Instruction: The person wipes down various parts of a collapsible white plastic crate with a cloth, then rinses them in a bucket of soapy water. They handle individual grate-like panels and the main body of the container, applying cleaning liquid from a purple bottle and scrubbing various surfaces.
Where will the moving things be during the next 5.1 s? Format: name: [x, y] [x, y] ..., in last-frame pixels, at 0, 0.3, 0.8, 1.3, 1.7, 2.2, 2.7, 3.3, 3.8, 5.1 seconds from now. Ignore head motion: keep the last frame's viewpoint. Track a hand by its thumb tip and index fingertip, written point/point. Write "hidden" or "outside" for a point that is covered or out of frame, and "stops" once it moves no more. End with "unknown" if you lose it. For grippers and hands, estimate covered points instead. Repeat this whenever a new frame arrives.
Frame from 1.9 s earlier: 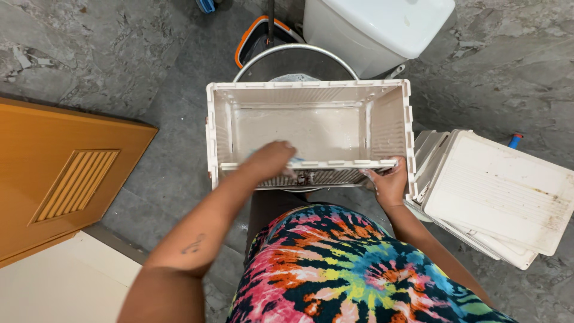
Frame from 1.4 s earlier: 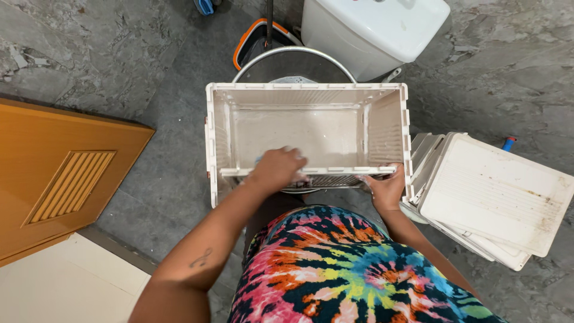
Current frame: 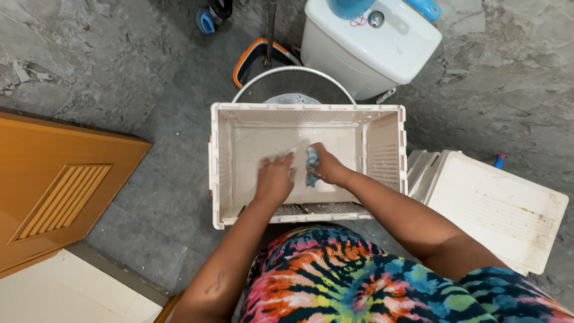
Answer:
blue and white cleaning cloth: [312, 165] [349, 146] [268, 149] [350, 137] [259, 143] [326, 139] [252, 141] [256, 142] [271, 192] [301, 200]
left hand: [290, 170]/[292, 151] [239, 177]/[231, 159] [231, 180]/[224, 162] [231, 180]/[223, 162] [231, 185]/[223, 167] [236, 181]/[228, 160] [238, 184]/[236, 162] [239, 180]/[239, 167] [240, 180]/[240, 168] [235, 181]/[233, 171]
right hand: [310, 168]/[313, 150] [341, 154]/[354, 141] [279, 158]/[278, 145] [336, 148]/[348, 137] [277, 153]/[266, 141] [314, 148]/[319, 133] [253, 156]/[243, 147] [260, 163]/[248, 155] [286, 199]/[283, 200] [309, 206]/[303, 204]

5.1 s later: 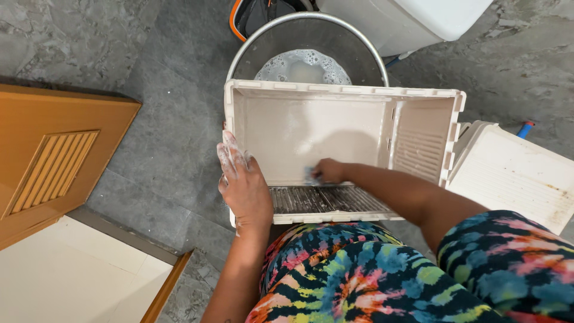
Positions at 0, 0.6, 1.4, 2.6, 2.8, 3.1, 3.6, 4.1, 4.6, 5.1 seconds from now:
blue and white cleaning cloth: [311, 174] [361, 179] hidden [371, 111] [350, 114] [302, 162] [324, 107] [261, 140] [340, 172] [352, 178]
left hand: [250, 168]/[246, 156] [268, 176]/[271, 153] [284, 196]/[273, 163] [294, 202]/[282, 204] [292, 202]/[281, 204] [290, 203]/[279, 203] [292, 203]/[277, 204] [295, 201]/[278, 203] [315, 220]/[295, 201] [307, 208]/[312, 204]
right hand: [320, 181]/[313, 178] [359, 178]/[353, 174] [371, 164]/[370, 161] [359, 122]/[367, 105] [336, 128]/[346, 109] [311, 177]/[291, 167] [311, 126]/[314, 106] [270, 160]/[251, 151] [344, 183]/[329, 177] [354, 179]/[349, 175]

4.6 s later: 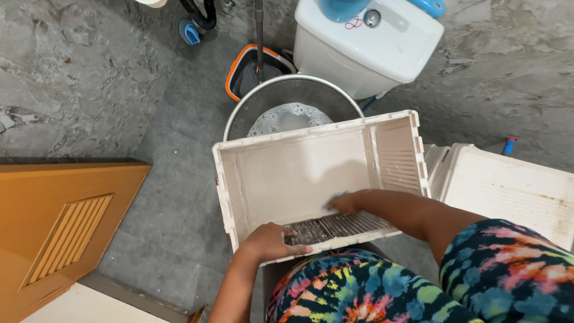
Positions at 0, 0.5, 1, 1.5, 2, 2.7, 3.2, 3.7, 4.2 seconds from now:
white collapsible plastic crate: [321, 186] [318, 178] [323, 170] [314, 154] [315, 150] [317, 164] [307, 145] [344, 143] [287, 118]
blue and white cleaning cloth: [335, 203] [342, 207] hidden hidden hidden [375, 72] [375, 203] [387, 212] [338, 161]
left hand: [308, 252]/[290, 237] [300, 241]/[305, 237] [289, 207]/[298, 191] [292, 230]/[289, 212] [304, 200]/[307, 190] [359, 133]/[342, 110] [383, 126]/[367, 111] [358, 127]/[348, 111] [207, 124]/[210, 111]
right hand: [341, 213]/[325, 210] [343, 208]/[339, 205] [348, 207]/[341, 184] [324, 147]/[318, 122] [313, 130]/[318, 115] [362, 75]/[367, 79] [385, 181]/[381, 183] [395, 183]/[387, 180] [332, 143]/[346, 128]

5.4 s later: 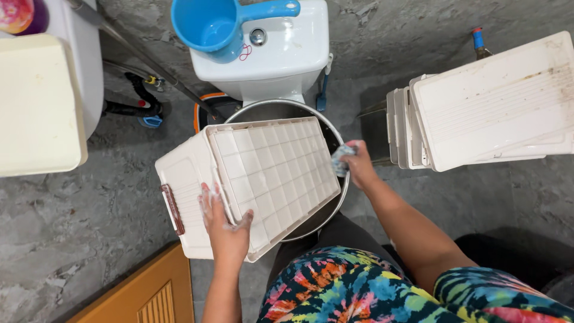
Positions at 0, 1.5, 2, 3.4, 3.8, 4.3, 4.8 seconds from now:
blue and white cleaning cloth: [341, 160] hidden [306, 186] [258, 136] [246, 126] [246, 127] [258, 123]
left hand: [251, 214]/[214, 184] [254, 207]/[228, 170] [248, 203]/[220, 167] [240, 214]/[216, 184] [233, 207]/[205, 173] [237, 198]/[205, 159] [236, 199]/[207, 159]
right hand: [340, 160]/[346, 147] [295, 224]/[293, 214] [317, 194]/[311, 186] [262, 138]/[263, 132] [251, 136]/[250, 124] [249, 131]/[245, 119] [262, 134]/[251, 131]

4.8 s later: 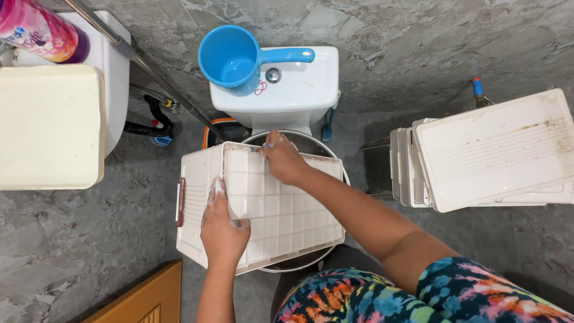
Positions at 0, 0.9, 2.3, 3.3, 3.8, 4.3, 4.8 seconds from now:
blue and white cleaning cloth: [266, 146] [255, 153] [263, 150] [259, 168] [254, 156] [247, 154] [243, 153]
left hand: [243, 221]/[217, 181] [245, 217]/[215, 185] [241, 219]/[207, 189] [241, 220]/[209, 188] [243, 216]/[212, 182] [240, 216]/[209, 184] [237, 217]/[202, 185]
right hand: [270, 157]/[260, 154] [255, 155]/[256, 134] [260, 155]/[261, 148] [264, 175]/[256, 165] [258, 157]/[254, 149] [258, 161]/[250, 152] [256, 161]/[246, 156]

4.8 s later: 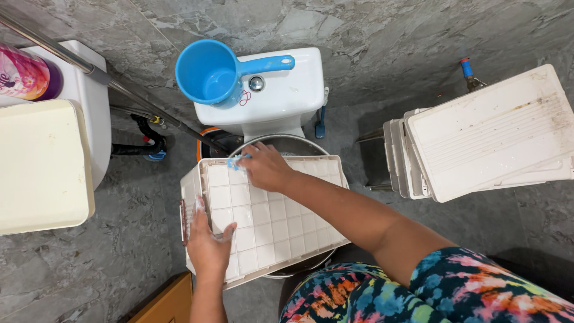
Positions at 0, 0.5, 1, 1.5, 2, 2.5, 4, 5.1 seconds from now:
white collapsible plastic crate: [265, 218] [268, 216] [266, 214] [275, 214] [272, 215] [270, 215] [279, 206] [285, 198]
blue and white cleaning cloth: [237, 162] [264, 159] [261, 165] [338, 165] [266, 166] [323, 161] [232, 248] [238, 265]
left hand: [235, 227]/[198, 198] [239, 225]/[207, 196] [240, 224]/[214, 195] [239, 222]/[211, 194] [237, 227]/[214, 202] [234, 223]/[205, 195] [172, 220]/[198, 188] [228, 208]/[206, 182]
right hand: [250, 169]/[240, 165] [282, 169]/[263, 159] [277, 178]/[259, 167] [343, 176]/[336, 165] [272, 180]/[265, 160] [323, 168]/[321, 158] [241, 253]/[221, 244] [250, 275]/[235, 270]

